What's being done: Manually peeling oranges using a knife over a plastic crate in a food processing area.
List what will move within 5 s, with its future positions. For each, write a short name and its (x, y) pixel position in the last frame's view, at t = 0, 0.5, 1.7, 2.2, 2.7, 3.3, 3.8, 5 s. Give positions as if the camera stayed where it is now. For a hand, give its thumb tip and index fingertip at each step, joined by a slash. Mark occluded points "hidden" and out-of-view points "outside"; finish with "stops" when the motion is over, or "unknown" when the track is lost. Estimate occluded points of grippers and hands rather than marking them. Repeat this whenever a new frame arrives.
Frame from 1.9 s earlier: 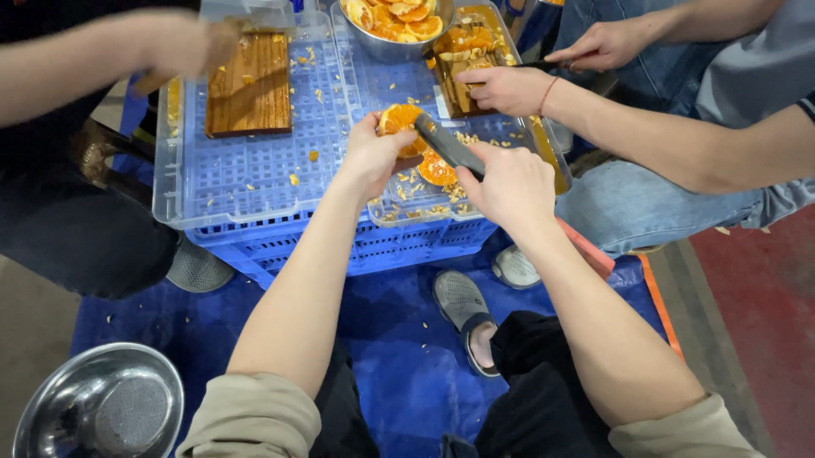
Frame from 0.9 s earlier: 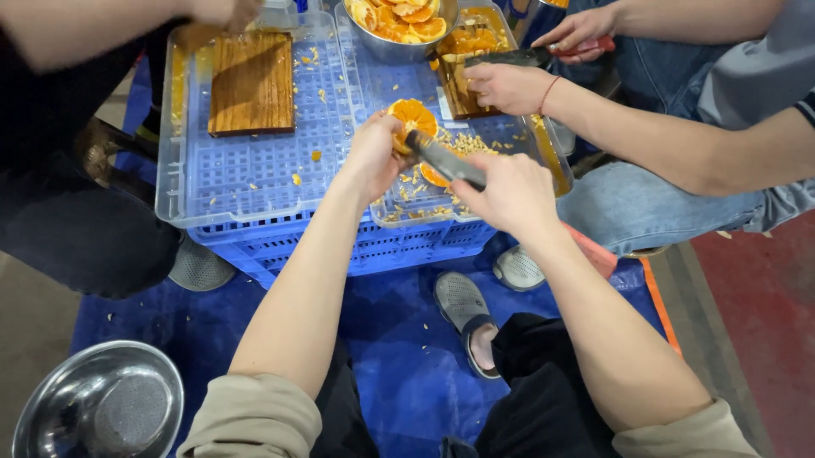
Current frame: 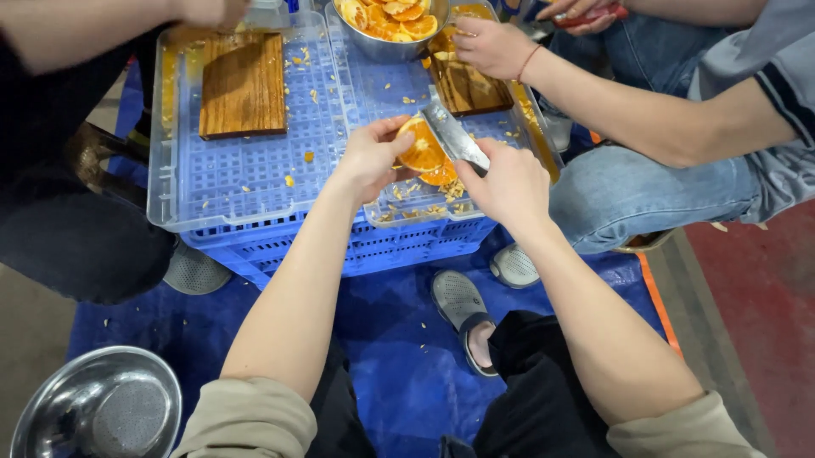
knife with red handle: (462, 145) (459, 152) (463, 166) (468, 145) (460, 152) (459, 153) (463, 146) (467, 147)
orange half: (420, 144) (423, 153) (406, 137) (404, 141) (407, 129) (402, 133) (409, 128) (411, 119)
left hand: (412, 131)/(405, 117) (412, 134)/(408, 123) (401, 125)/(393, 114) (398, 127)/(386, 121) (396, 115)/(392, 120) (396, 113)/(389, 115) (399, 116)/(396, 111) (402, 114)/(401, 118)
right hand: (457, 165)/(471, 148) (447, 168)/(462, 162) (443, 183)/(467, 170) (454, 164)/(475, 153) (452, 167)/(467, 159) (453, 167)/(468, 160) (456, 162)/(469, 152) (459, 167)/(470, 162)

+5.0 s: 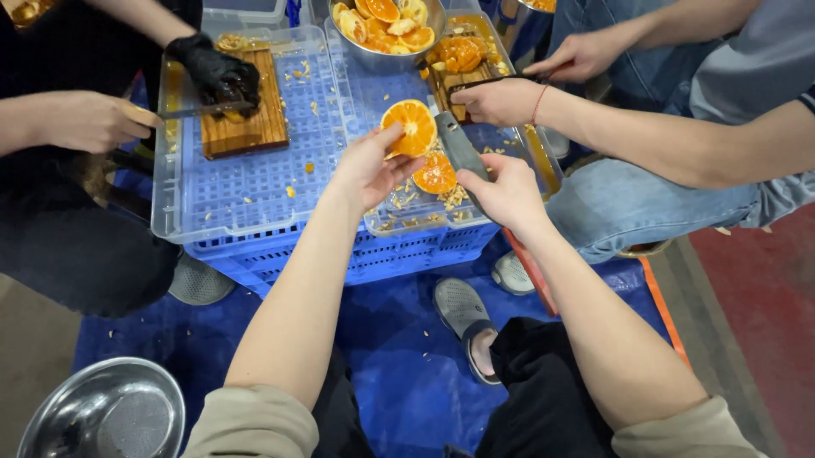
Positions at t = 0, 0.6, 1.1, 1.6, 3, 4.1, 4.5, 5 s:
knife with red handle: (465, 155) (468, 145) (484, 160) (495, 181) (497, 172) (461, 155) (455, 152) (454, 153)
orange half: (409, 129) (406, 140) (404, 146) (396, 141) (397, 140) (415, 149) stops
left hand: (399, 124)/(400, 127) (402, 128)/(396, 134) (403, 137)/(393, 141) (394, 148)/(385, 135) (393, 128)/(381, 135) (407, 117)/(411, 131) (403, 118)/(416, 134) (403, 119)/(411, 138)
right hand: (457, 174)/(467, 169) (468, 165)/(485, 149) (490, 179)/(501, 162) (516, 189)/(516, 194) (506, 188)/(509, 176) (457, 173)/(465, 166) stops

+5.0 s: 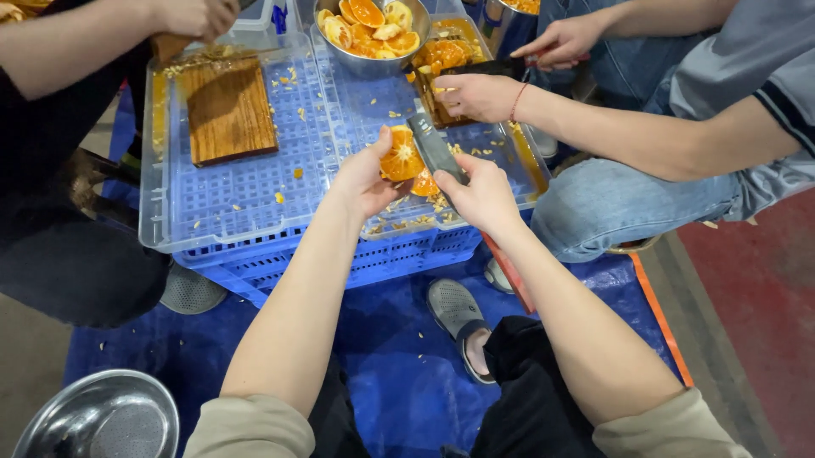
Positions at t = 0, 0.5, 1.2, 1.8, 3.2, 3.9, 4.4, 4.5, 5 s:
knife with red handle: (439, 156) (445, 177) (454, 149) (451, 154) (444, 161) (444, 164) (433, 166) (436, 161) (449, 154)
orange half: (401, 153) (415, 143) (402, 137) (389, 131) (390, 136) stops
left hand: (388, 124)/(397, 142) (432, 165)/(423, 142) (402, 145)/(391, 126) (383, 116)/(382, 121) (390, 121)/(377, 126) (396, 129)/(387, 127) (392, 129)/(389, 134) (389, 129)/(388, 133) (390, 123)/(379, 131)
right hand: (438, 176)/(450, 166) (430, 184)/(437, 186) (449, 166)/(454, 153) (448, 173)/(450, 159) (439, 179)/(448, 164) (441, 181)/(452, 164) (431, 181)/(433, 177) (432, 175)/(438, 167) (459, 166)/(461, 156)

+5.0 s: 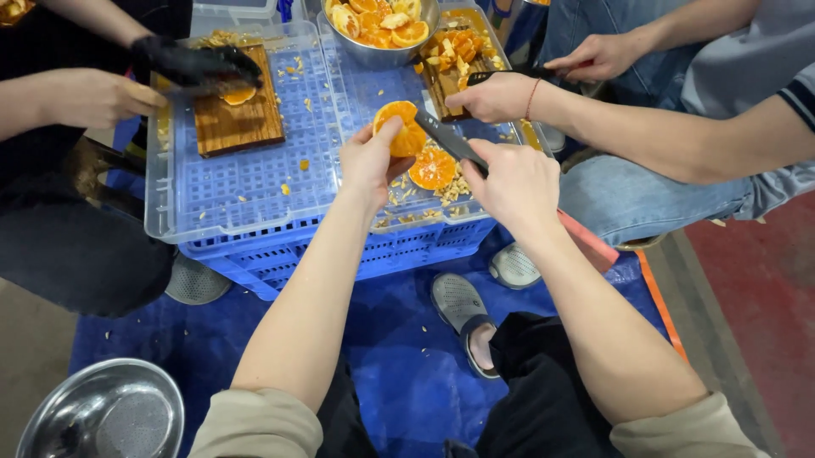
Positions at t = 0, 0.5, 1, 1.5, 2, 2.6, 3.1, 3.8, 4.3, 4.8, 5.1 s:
knife with red handle: (458, 148) (456, 151) (459, 154) (454, 156) (445, 153) (457, 144) (462, 146) (449, 175) stops
orange half: (400, 129) (402, 130) (404, 129) (408, 129) (407, 127) (406, 135) (401, 146) (396, 174) stops
left hand: (399, 115)/(387, 123) (410, 118)/(394, 116) (406, 120)/(394, 119) (415, 124)/(400, 120) (411, 119)/(399, 122) (407, 122)/(394, 127) (406, 132)/(392, 135) (399, 163)/(391, 152) (402, 171)/(392, 160) stops
right hand: (468, 160)/(470, 150) (456, 167)/(462, 149) (456, 172)/(471, 156) (445, 174)/(460, 165) (437, 164)/(448, 167) (457, 162)/(468, 143) (463, 168)/(478, 151) (442, 189)/(453, 185) stops

